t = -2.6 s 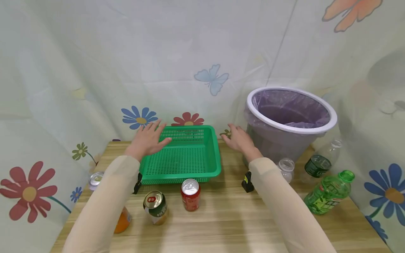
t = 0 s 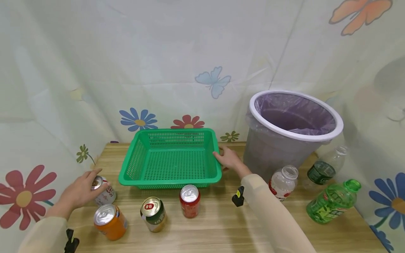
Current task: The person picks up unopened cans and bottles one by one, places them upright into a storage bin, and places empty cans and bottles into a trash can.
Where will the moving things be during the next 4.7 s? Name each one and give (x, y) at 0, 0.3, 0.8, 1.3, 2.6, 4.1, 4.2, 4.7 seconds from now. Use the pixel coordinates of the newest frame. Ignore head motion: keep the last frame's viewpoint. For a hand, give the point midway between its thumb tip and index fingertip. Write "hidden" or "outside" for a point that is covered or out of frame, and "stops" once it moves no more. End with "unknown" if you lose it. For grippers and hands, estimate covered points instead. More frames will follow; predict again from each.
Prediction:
left hand: (113, 176) (114, 177) (114, 181) (114, 184) (113, 185) (110, 185) stops

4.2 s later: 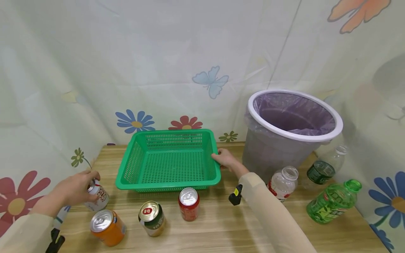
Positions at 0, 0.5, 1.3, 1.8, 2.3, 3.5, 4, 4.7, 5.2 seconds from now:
white and silver drink can: (97, 197) (95, 195) (96, 185) (100, 175) (110, 167) (136, 159) (140, 160) (144, 163) (146, 165)
left hand: (106, 189) (105, 187) (106, 179) (110, 169) (119, 160) (145, 154) (149, 155) (153, 156) (155, 158)

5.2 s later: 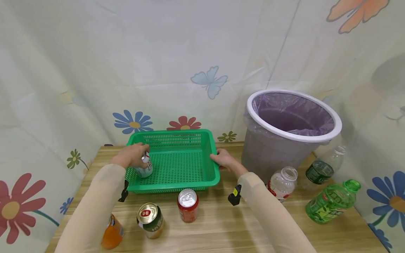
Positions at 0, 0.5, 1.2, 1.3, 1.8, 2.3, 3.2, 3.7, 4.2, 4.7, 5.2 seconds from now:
white and silver drink can: (144, 166) (145, 166) (147, 161) (147, 160) (148, 157) (149, 154) stops
left hand: (153, 159) (154, 159) (156, 153) (156, 152) (156, 149) (156, 146) (157, 144) (156, 144) (157, 144) (157, 143) (158, 138)

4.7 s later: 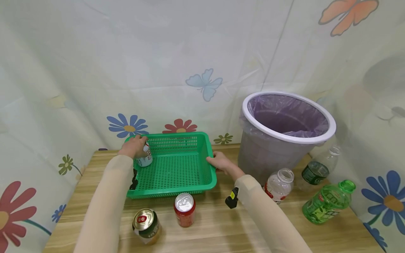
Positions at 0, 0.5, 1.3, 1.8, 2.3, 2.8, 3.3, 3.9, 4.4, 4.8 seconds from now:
left hand: (153, 147) (153, 142) (152, 148) (149, 156) (145, 168) (136, 181) (130, 192) (123, 208) (120, 219) (123, 222)

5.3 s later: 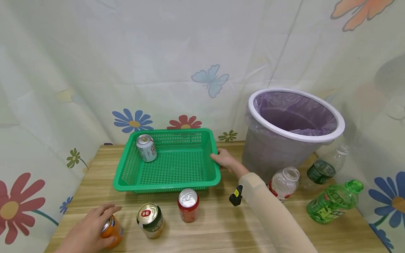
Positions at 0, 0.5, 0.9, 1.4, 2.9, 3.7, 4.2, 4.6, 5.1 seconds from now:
orange soda can: (111, 231) (111, 231) (111, 231) (111, 232) (111, 230) (111, 221) (109, 217) (107, 209) (106, 198)
left hand: (127, 221) (124, 225) (123, 226) (122, 227) (121, 225) (121, 218) (120, 213) (117, 206) (115, 194)

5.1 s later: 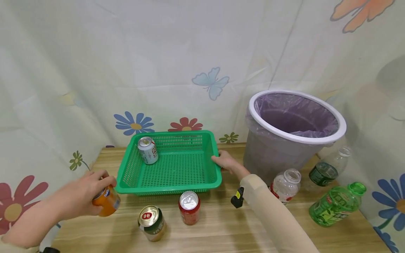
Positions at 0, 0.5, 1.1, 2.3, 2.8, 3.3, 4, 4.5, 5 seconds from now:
orange soda can: (107, 200) (110, 188) (116, 177) (133, 167) (137, 164) (138, 162) (141, 164) (143, 165) (144, 168)
left hand: (116, 196) (119, 184) (125, 174) (143, 163) (146, 159) (148, 158) (151, 159) (153, 159) (155, 163)

